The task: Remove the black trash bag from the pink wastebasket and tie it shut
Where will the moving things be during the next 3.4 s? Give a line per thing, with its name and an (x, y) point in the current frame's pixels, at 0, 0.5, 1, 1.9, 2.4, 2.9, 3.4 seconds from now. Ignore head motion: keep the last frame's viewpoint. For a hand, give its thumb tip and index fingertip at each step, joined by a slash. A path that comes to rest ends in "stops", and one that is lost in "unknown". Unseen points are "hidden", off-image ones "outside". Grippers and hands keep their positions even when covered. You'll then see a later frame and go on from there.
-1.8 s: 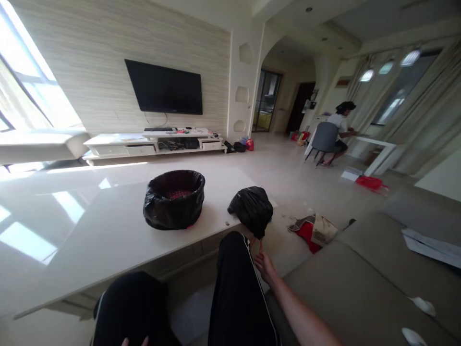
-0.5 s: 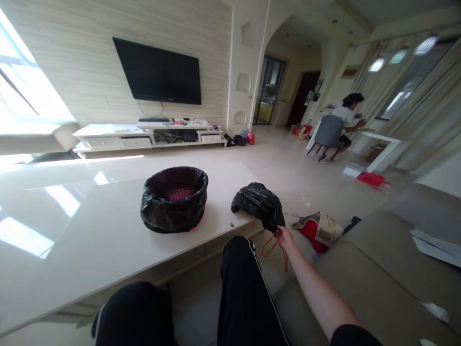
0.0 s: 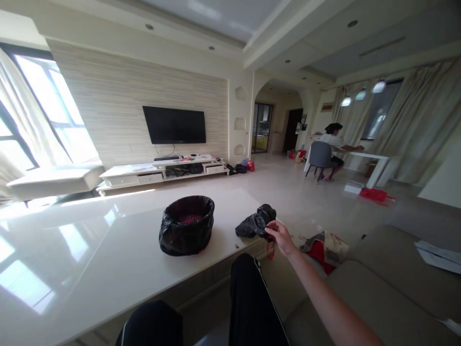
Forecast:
flat black drawstring trash bag: (257, 223) (255, 230) (258, 231) (264, 241) stops
right hand: (265, 230)/(268, 227) (249, 242)/(252, 238) (260, 253)/(261, 248) (268, 263)/(259, 254) (258, 271)/(261, 252) (270, 265)/(268, 263) (274, 251)/(273, 251)

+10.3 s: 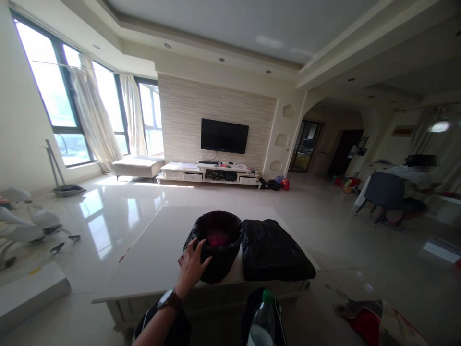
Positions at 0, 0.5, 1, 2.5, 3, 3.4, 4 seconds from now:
pink plastic wastebasket: (215, 242) (211, 242) (211, 242) (219, 293) outside outside outside
black drawstring bin liner: (215, 259) (209, 259) (209, 259) (216, 309) (221, 302) (217, 316) (220, 328)
plastic bottle with green cap: hidden (233, 219) (219, 235) (219, 335) stops
left hand: (205, 254)/(203, 242) (175, 314)/(174, 299) (177, 307)/(176, 299) (193, 303)/(196, 294) (188, 300)/(184, 285) (190, 328)/(188, 309) (190, 343)/(194, 339)

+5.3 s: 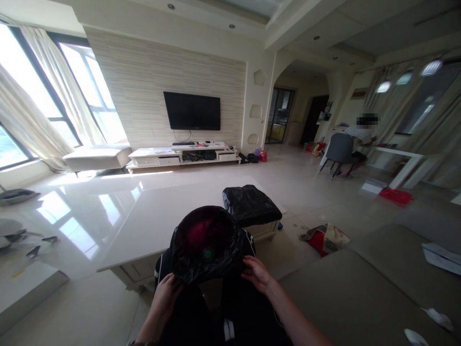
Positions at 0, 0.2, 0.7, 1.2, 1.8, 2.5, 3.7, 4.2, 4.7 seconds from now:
black drawstring bin liner: (207, 262) (204, 260) (201, 253) (201, 259) (207, 267) (204, 272) (202, 277) (205, 277) (208, 275)
left hand: (179, 274)/(177, 273) (169, 271)/(166, 270) (161, 270)/(161, 267) (165, 281)/(162, 274) (175, 281)/(175, 275) (177, 283)/(176, 277) unknown
right hand: (244, 261)/(245, 257) (241, 259)/(245, 256) (244, 240)/(242, 240) (245, 243)/(240, 237) (245, 252)/(244, 249) (243, 250)/(242, 250) (232, 274)/(231, 271) (236, 261)/(238, 268) (239, 262)/(239, 271)

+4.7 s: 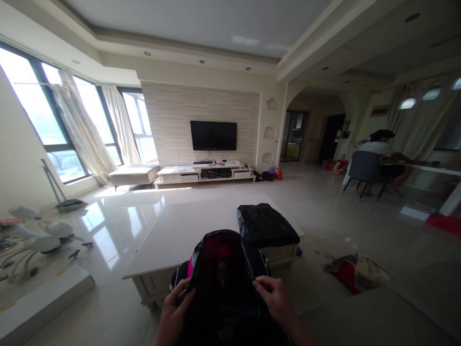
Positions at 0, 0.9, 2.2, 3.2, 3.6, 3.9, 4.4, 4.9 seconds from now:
black drawstring bin liner: (223, 290) (225, 292) (232, 298) (233, 304) (233, 308) (234, 301) (237, 307) (236, 302)
left hand: (196, 288)/(195, 280) (182, 309)/(176, 315) (192, 309)/(194, 301) (189, 317)/(187, 317) (180, 322)/(172, 331) (188, 331)/(181, 317) (191, 320)/(191, 318) (187, 318)/(182, 295)
right hand: (253, 281)/(253, 291) (273, 284)/(277, 291) (284, 296)/(282, 297) (284, 299)/(282, 297) (287, 292)/(285, 292) (289, 289)/(286, 284) (272, 325)/(270, 298) (280, 304)/(273, 290)

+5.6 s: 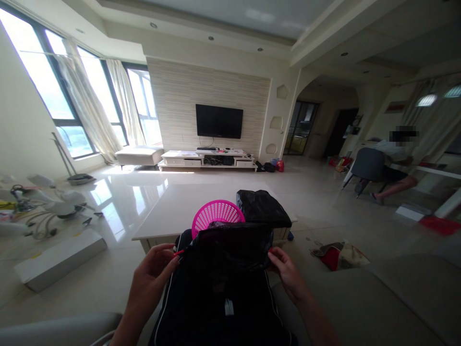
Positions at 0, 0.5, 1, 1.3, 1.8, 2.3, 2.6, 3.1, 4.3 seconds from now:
black drawstring bin liner: (225, 251) (225, 252) (226, 254) (224, 256) (226, 257) (226, 260) (226, 259) (224, 260) (218, 266)
left hand: (180, 257)/(173, 248) (179, 260)/(173, 251) (179, 274)/(178, 272) (169, 273)/(170, 278) (166, 267)/(166, 279) (188, 272)/(187, 274) (196, 277)/(191, 284) (189, 276)/(187, 289) (178, 296)/(187, 286)
right hand: (267, 253)/(267, 256) (280, 254)/(277, 255) (282, 259)/(287, 265) (283, 265)/(282, 262) (277, 268)/(283, 281) (277, 278)/(279, 289) (281, 288)/(286, 300) (287, 307)/(287, 317) (268, 297)/(270, 305)

